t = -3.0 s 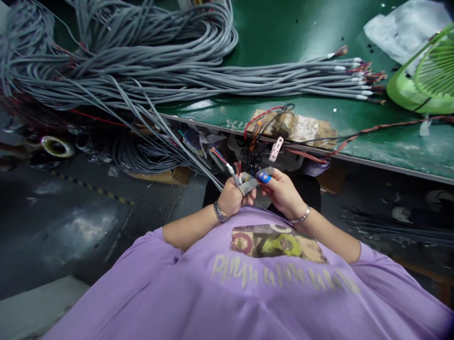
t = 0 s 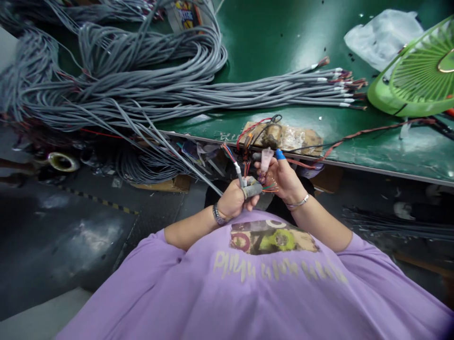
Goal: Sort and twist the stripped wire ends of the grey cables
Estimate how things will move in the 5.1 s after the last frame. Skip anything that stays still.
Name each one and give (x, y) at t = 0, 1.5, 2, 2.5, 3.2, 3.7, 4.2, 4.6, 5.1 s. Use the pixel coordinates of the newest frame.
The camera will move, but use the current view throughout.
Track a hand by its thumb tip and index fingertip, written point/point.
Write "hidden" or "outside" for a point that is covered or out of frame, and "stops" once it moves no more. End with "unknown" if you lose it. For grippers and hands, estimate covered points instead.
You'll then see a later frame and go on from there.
right hand: (279, 145)/(261, 160) (279, 142)/(262, 158) (271, 150)/(263, 158) (268, 155)/(263, 163) (273, 145)/(261, 159) (274, 142)/(263, 158) (280, 145)/(264, 162) (273, 146)/(265, 158) (272, 146)/(263, 157)

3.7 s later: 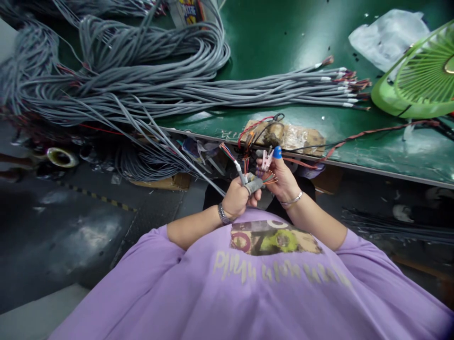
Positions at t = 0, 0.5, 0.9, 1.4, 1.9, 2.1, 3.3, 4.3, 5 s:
bunch of grey cables with stripped coloured ends: (245, 180) (241, 184) (243, 181) (244, 180) (242, 182) (240, 183) (216, 183) (219, 177) (220, 177)
left hand: (265, 180)/(256, 188) (262, 183)/(253, 192) (263, 179)/(255, 186) (264, 179)/(257, 187) (262, 181)/(255, 189) (261, 183)/(254, 192) (230, 176)/(228, 182) (228, 169)/(226, 172) (227, 174)/(230, 172)
right hand: (276, 141)/(264, 156) (282, 144)/(265, 161) (275, 145)/(266, 157) (274, 145)/(264, 155) (278, 144)/(266, 156) (282, 144)/(264, 159) (265, 189)/(265, 192) (258, 183)/(251, 177) (245, 179)/(246, 171)

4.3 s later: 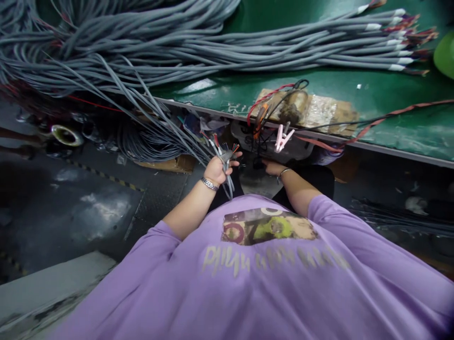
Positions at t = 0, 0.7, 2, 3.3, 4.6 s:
bunch of grey cables with stripped coloured ends: (223, 160) (225, 160) (235, 166) (231, 167) (249, 174)
left hand: (234, 150)/(232, 154) (233, 157)/(236, 154) (243, 165)/(245, 162) (241, 165)/(241, 164) (272, 176)/(267, 182)
right hand: (265, 168)/(258, 161) (251, 163)/(253, 155) (251, 164)/(249, 159) (258, 153)/(257, 158) (267, 170)/(267, 170)

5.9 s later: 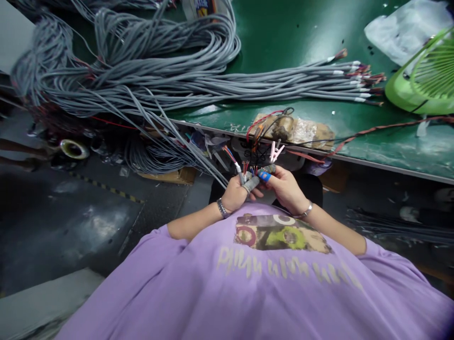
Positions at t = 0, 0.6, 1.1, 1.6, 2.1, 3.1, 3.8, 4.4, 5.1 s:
bunch of grey cables with stripped coloured ends: (244, 179) (246, 182) (244, 180) (253, 168) (255, 169) (254, 171) stops
left hand: (262, 178)/(258, 185) (265, 181)/(261, 187) (263, 181)/(258, 190) (272, 171)/(266, 180) (275, 172)/(267, 180) (273, 171)/(268, 180) (273, 171)/(268, 180) (273, 171)/(267, 180) (272, 170)/(265, 180)
right hand: (261, 174)/(262, 175) (262, 175)/(263, 171) (270, 170)/(269, 170) (289, 142)/(269, 156) (285, 136)/(269, 151) (284, 143)/(273, 153) (288, 137)/(272, 151) (280, 145)/(272, 154) (281, 139)/(274, 149)

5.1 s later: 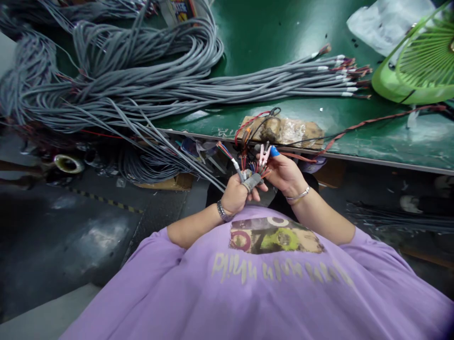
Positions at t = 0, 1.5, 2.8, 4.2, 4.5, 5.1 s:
left hand: (262, 174)/(257, 184) (259, 172)/(256, 181) (261, 186)/(256, 193) (259, 175)/(254, 184) stops
right hand: (269, 141)/(264, 152) (273, 138)/(260, 153) (269, 174)/(264, 178) (270, 153)/(264, 162) (275, 143)/(260, 162) (275, 138)/(260, 154)

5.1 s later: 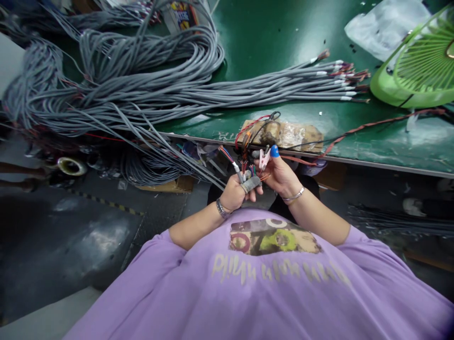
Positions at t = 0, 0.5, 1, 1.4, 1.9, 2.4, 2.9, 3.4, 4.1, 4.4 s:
right hand: (275, 141)/(260, 157) (279, 150)/(259, 170) (270, 146)/(261, 160) (276, 144)/(261, 159) (274, 141)/(262, 156) (276, 140)/(262, 156) (276, 140)/(261, 156) (274, 144)/(260, 158) (272, 142)/(257, 158) (271, 143)/(260, 155)

